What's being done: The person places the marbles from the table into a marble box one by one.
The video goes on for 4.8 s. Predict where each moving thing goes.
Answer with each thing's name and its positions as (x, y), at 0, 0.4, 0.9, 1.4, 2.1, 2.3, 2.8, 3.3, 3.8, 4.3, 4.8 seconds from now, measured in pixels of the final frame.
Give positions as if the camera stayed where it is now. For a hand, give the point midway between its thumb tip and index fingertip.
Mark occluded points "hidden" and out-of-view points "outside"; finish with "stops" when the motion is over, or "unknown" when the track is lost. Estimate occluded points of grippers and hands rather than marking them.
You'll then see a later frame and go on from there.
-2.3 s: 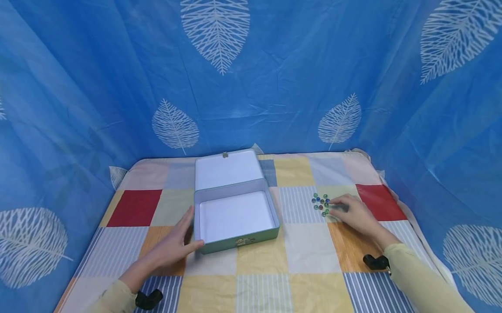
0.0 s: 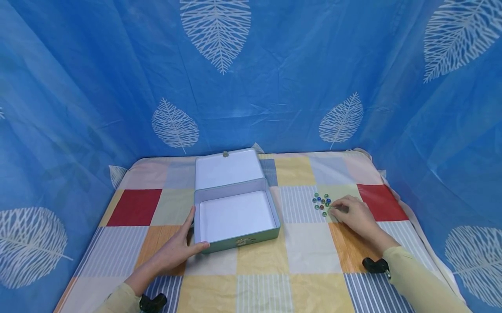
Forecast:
green glass marble: (330, 209) (316, 197) (282, 196) (254, 200) (239, 210) (240, 211) (225, 200) stops
right hand: (334, 210) (318, 199) (283, 198) (255, 203) (241, 212) (241, 214) (241, 212) (257, 199) (296, 190) (324, 190) (334, 194)

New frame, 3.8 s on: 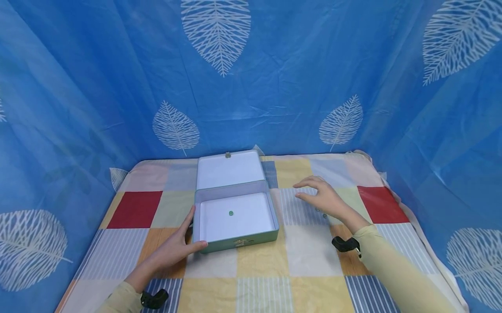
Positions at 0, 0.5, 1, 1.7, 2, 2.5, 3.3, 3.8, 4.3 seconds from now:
right hand: (296, 192) (325, 192) (335, 196) (334, 202) stops

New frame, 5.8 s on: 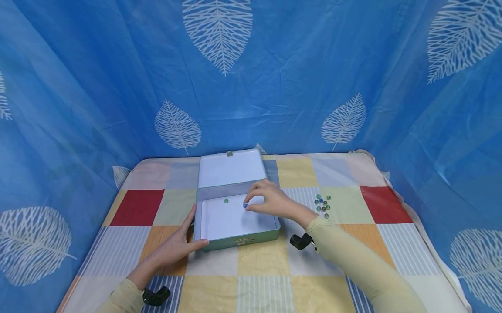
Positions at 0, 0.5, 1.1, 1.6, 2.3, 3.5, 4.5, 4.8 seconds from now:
blue glass marble: (245, 205) (241, 209) (240, 211) (232, 210) stops
right hand: (247, 209) (243, 213) (244, 213) (250, 204) (324, 188) (333, 198) stops

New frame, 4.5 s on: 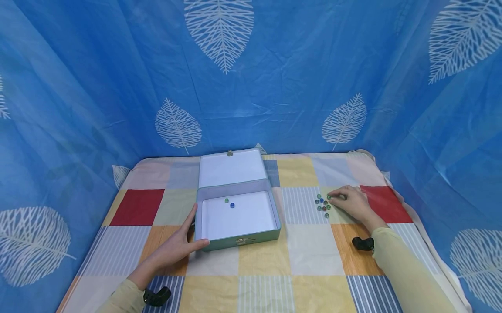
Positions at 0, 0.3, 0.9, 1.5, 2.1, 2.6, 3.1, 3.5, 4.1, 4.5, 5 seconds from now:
green glass marble: (329, 197) (329, 196) (329, 196) (329, 196) (328, 190) (301, 182) (269, 191) (248, 202) (234, 214) stops
right hand: (332, 198) (332, 198) (331, 198) (331, 198) (330, 191) (302, 184) (269, 194) (249, 207) (244, 210) (265, 192) (308, 194)

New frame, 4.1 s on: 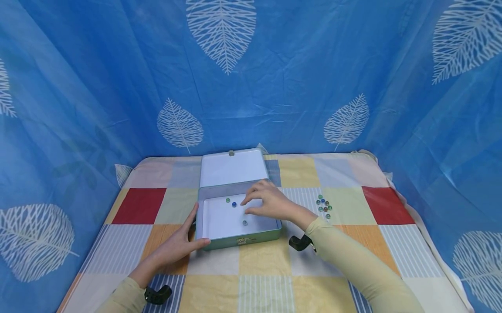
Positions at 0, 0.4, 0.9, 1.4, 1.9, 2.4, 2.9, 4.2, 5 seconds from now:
grey-green glass marble: (328, 216) (328, 216) (328, 216) (328, 216) (328, 216) (328, 216) (327, 216) (325, 205) (267, 197)
right hand: (245, 210) (266, 193) (309, 194) (333, 212) (332, 218) (331, 218) (331, 218) (328, 206) (268, 199)

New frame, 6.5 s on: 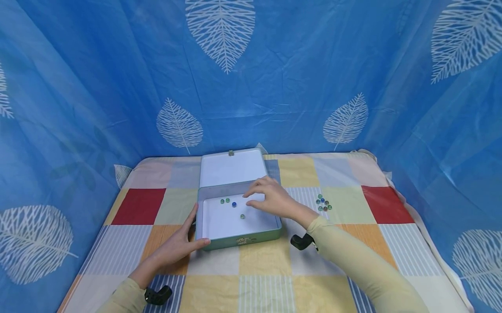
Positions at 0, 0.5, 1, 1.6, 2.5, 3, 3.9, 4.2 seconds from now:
right hand: (247, 202) (277, 189) (322, 197) (333, 209) stops

